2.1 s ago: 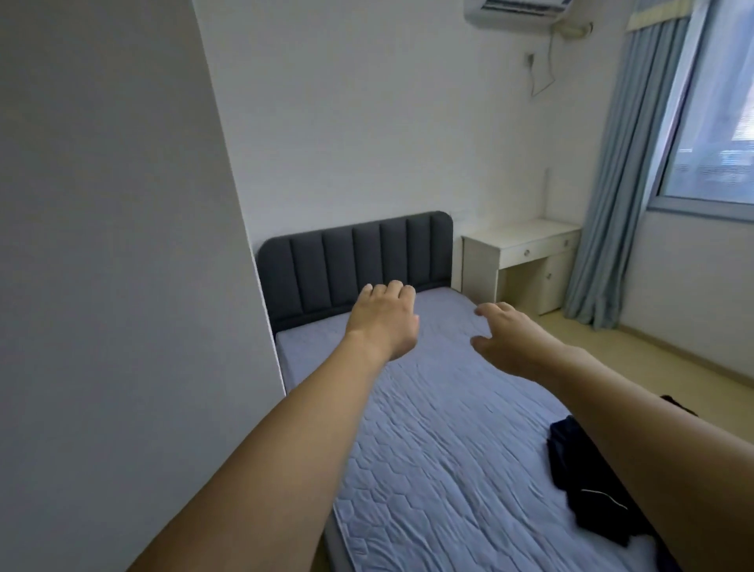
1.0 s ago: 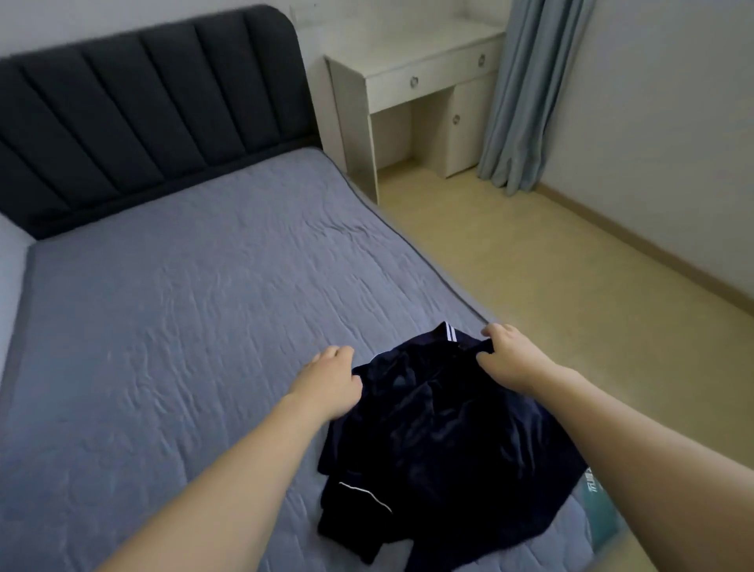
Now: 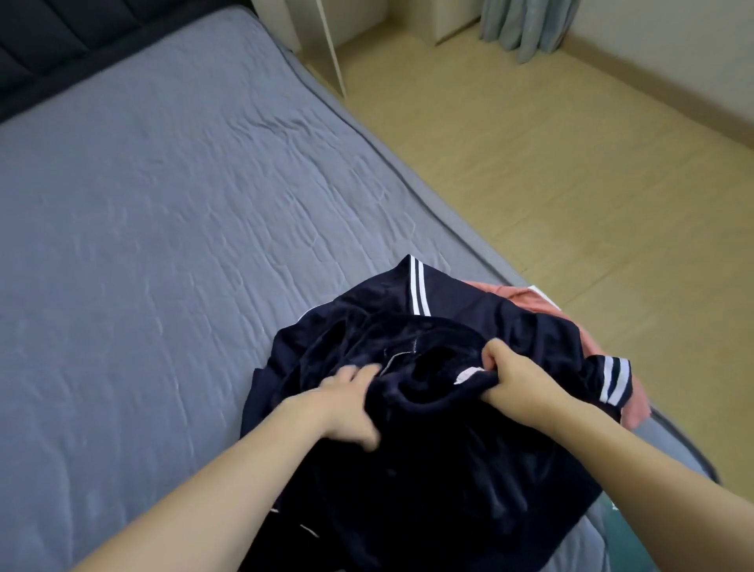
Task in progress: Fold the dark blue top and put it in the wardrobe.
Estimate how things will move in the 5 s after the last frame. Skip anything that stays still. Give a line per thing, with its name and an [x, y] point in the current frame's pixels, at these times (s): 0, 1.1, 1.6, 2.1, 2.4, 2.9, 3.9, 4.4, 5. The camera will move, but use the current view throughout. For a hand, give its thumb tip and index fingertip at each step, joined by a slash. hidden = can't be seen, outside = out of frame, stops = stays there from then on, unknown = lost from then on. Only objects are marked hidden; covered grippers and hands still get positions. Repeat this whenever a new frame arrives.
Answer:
dark blue velvet top: [430, 466] hidden outside outside outside [185, 550] outside outside outside

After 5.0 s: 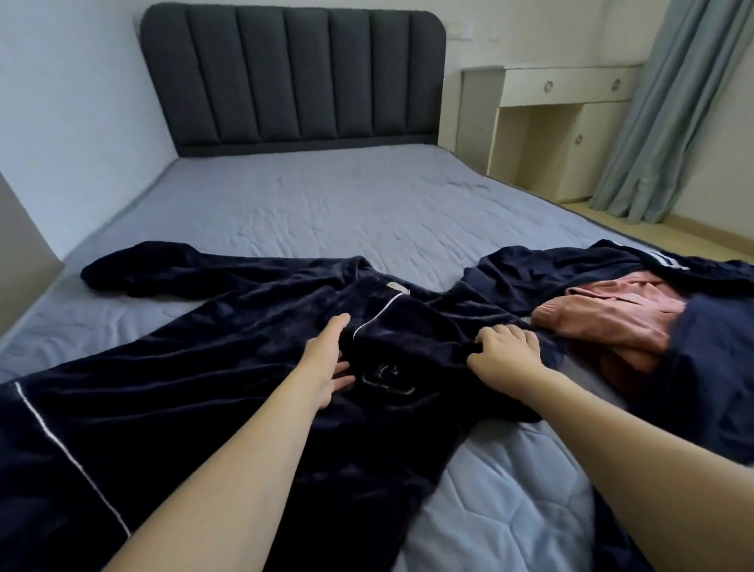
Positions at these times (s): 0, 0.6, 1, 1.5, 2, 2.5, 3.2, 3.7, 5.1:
dark blue velvet top: [324, 413] [329, 382] [345, 385] [339, 385] [311, 410] [281, 382] [309, 384] [327, 391] [283, 419]
left hand: [350, 314]/[343, 333] [288, 243]/[287, 260] [360, 292]/[356, 297] [508, 402]/[505, 406] [325, 357]/[296, 338] [187, 270]/[182, 294] [327, 333]/[342, 306] [360, 339]/[402, 331] [108, 441]/[64, 423]
right hand: [471, 356]/[475, 343] [462, 292]/[483, 311] [470, 300]/[498, 328] [491, 307]/[511, 301] [371, 327]/[371, 294] [309, 311]/[318, 281] [453, 250]/[433, 274] [502, 261]/[481, 288] [217, 492]/[223, 429]

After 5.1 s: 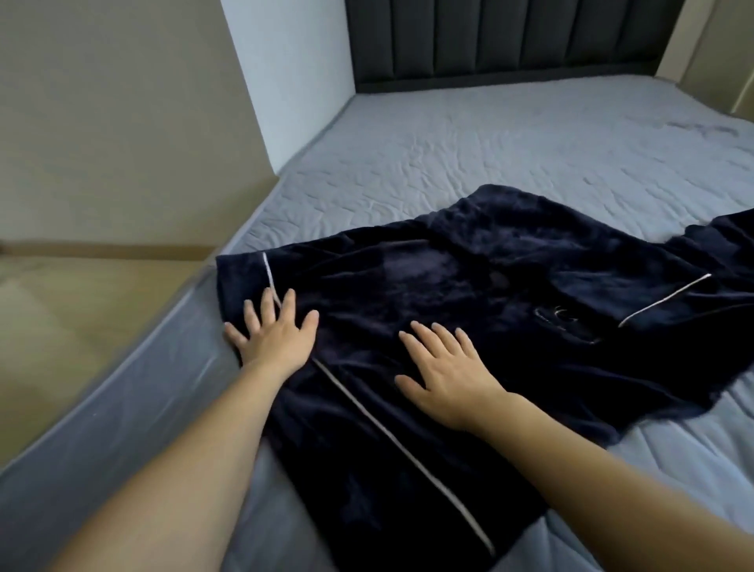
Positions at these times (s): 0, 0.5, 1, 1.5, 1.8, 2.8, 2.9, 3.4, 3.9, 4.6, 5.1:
dark blue velvet top: [459, 330] [410, 348] [465, 314] [564, 317] [568, 319] outside outside [394, 300] [392, 347] [426, 369] [496, 403]
left hand: [316, 309]/[287, 289] [243, 319]/[251, 313] [346, 222]/[349, 223] [572, 215]/[545, 216] [572, 225]/[547, 215] outside unknown
right hand: [398, 372]/[403, 324] [257, 506]/[319, 466] [541, 335]/[530, 352] [694, 285]/[706, 288] [697, 282]/[697, 295] outside unknown

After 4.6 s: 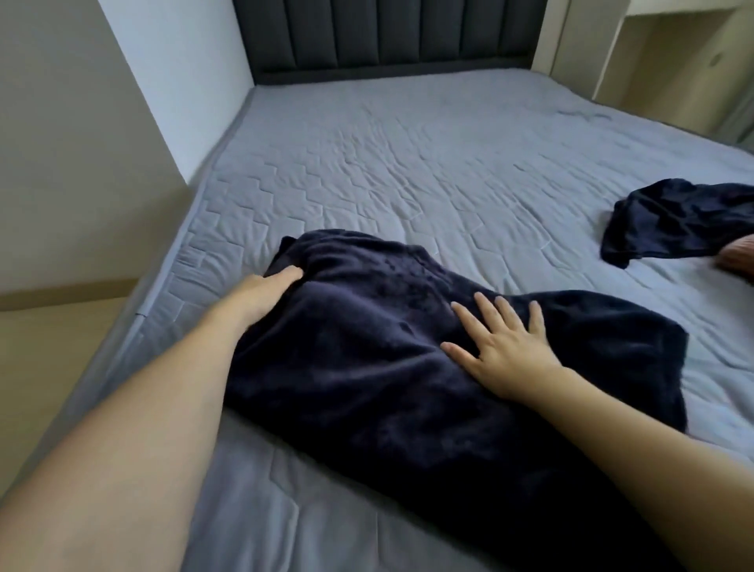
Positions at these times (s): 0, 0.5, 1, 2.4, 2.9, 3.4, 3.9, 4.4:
dark blue velvet top: [442, 383] [686, 454] [699, 457] [528, 163] hidden hidden hidden hidden
left hand: [304, 268]/[280, 293] [594, 245]/[542, 211] [603, 311]/[625, 320] [348, 215]/[345, 188] unknown
right hand: [445, 343]/[454, 301] [684, 303]/[663, 328] [680, 310]/[629, 340] [555, 126]/[577, 124] unknown

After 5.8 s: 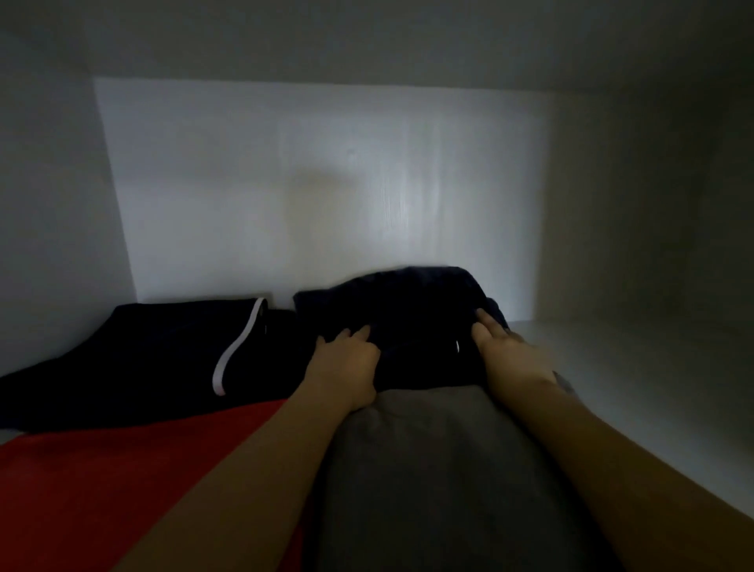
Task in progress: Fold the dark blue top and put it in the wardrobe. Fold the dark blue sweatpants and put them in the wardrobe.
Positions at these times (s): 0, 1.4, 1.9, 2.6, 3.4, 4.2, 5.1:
dark blue velvet top: [406, 327] [416, 341] [416, 341] hidden hidden hidden hidden
left hand: [369, 383]/[367, 370] [425, 371]/[422, 313] outside unknown
right hand: [482, 361]/[472, 330] [594, 381]/[585, 305] unknown

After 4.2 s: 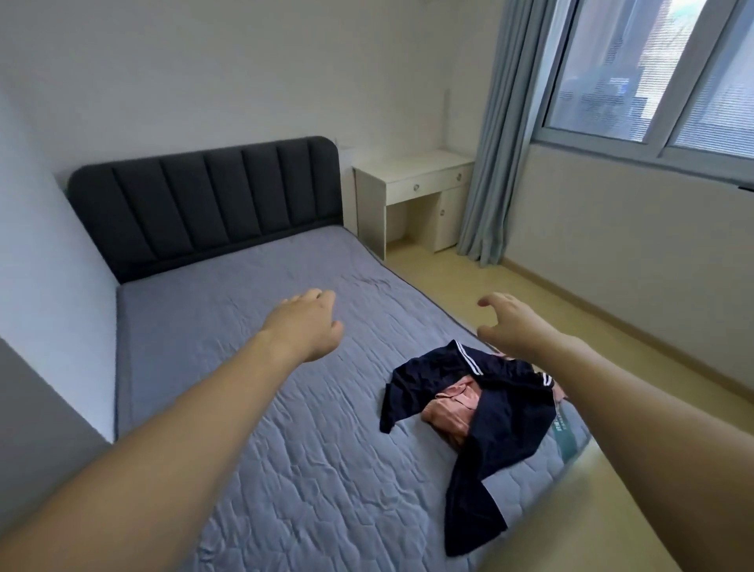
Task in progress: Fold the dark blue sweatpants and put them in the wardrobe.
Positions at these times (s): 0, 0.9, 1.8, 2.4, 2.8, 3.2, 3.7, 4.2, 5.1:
dark blue sweatpants with white stripes: [501, 407] [506, 392] [452, 316] [274, 254] [206, 234] [206, 230] [209, 254] [229, 304] [185, 339]
left hand: [337, 317]/[329, 298] [491, 382]/[491, 368] [379, 274]/[379, 276] [76, 117]/[73, 117] outside/[32, 42] outside [26, 35]/outside [111, 267]/[136, 254] [60, 292]/[88, 304]
right hand: [481, 331]/[478, 302] [530, 391]/[524, 376] [438, 286]/[447, 284] [272, 82]/[300, 95] [236, 80]/[234, 88] [190, 41]/[203, 70] [114, 19]/[127, 74] [167, 162]/[189, 151] [128, 183]/[140, 162]

